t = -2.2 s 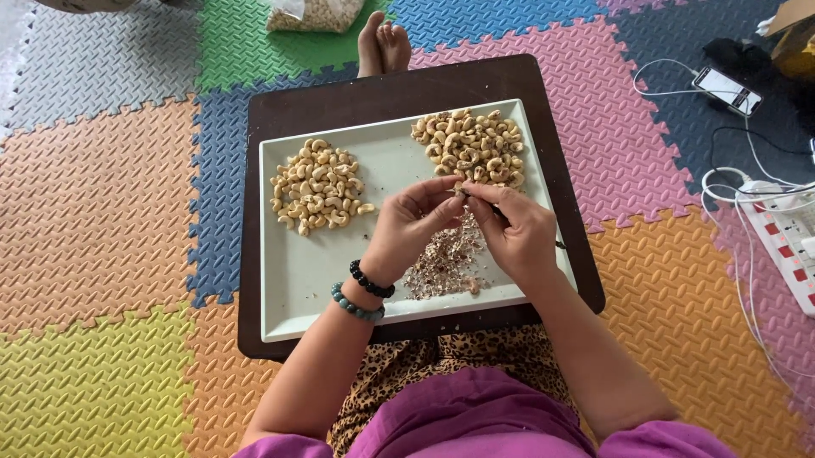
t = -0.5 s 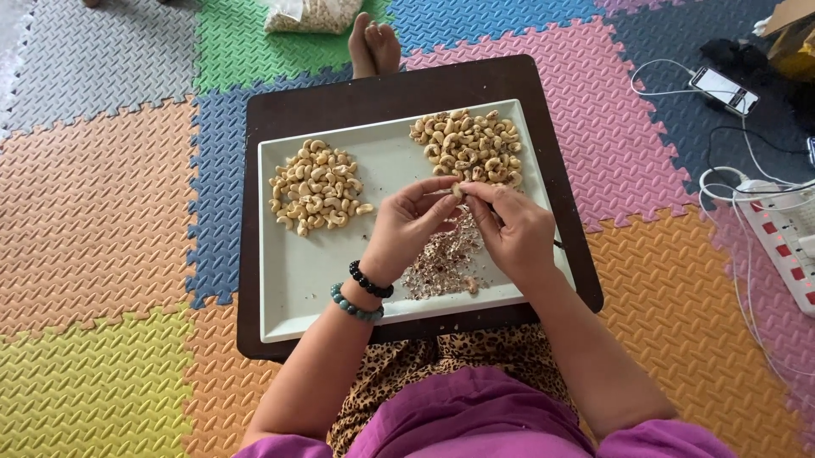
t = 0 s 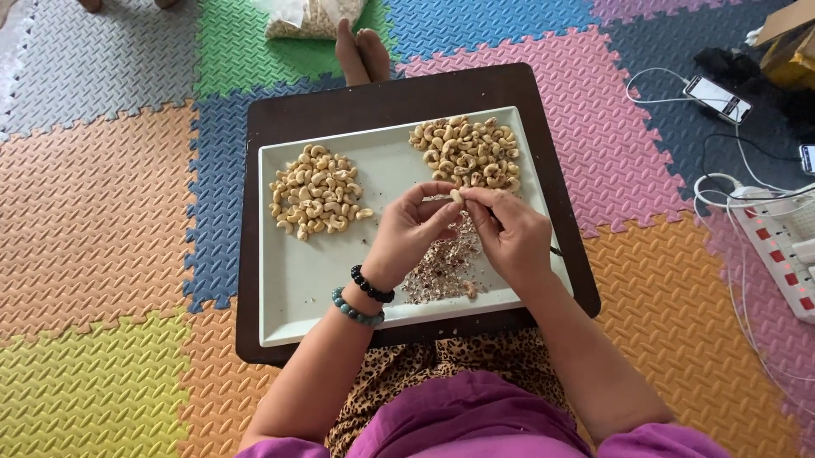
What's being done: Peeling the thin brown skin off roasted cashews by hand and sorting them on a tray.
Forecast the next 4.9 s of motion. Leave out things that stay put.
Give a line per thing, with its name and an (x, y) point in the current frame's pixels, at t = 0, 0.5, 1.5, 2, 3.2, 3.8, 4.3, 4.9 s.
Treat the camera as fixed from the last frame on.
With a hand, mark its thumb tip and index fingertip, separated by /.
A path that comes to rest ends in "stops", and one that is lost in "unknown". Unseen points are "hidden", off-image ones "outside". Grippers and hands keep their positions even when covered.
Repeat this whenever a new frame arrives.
left hand: (454, 205)/(452, 186) (446, 196)/(449, 190) (445, 196)/(452, 188) (444, 197)/(451, 185) (439, 192)/(444, 194) (451, 202)/(447, 170) (453, 210)/(450, 178) (457, 212)/(447, 175)

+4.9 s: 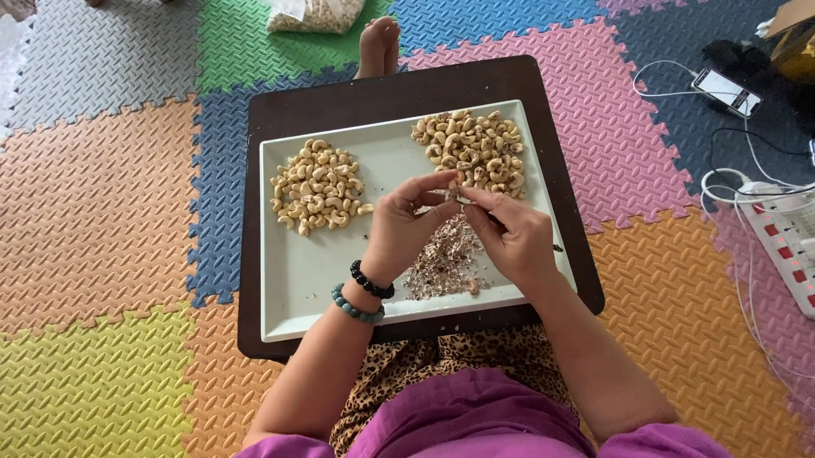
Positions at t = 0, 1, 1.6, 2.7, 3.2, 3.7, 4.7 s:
left hand: (459, 208)/(449, 169) (452, 204)/(453, 179) (454, 205)/(454, 181) (445, 194)/(447, 181) (446, 194)/(445, 183) (443, 190)/(444, 187) (446, 196)/(452, 180)
right hand: (464, 208)/(464, 193) (481, 194)/(475, 182) (468, 203)/(465, 191) stops

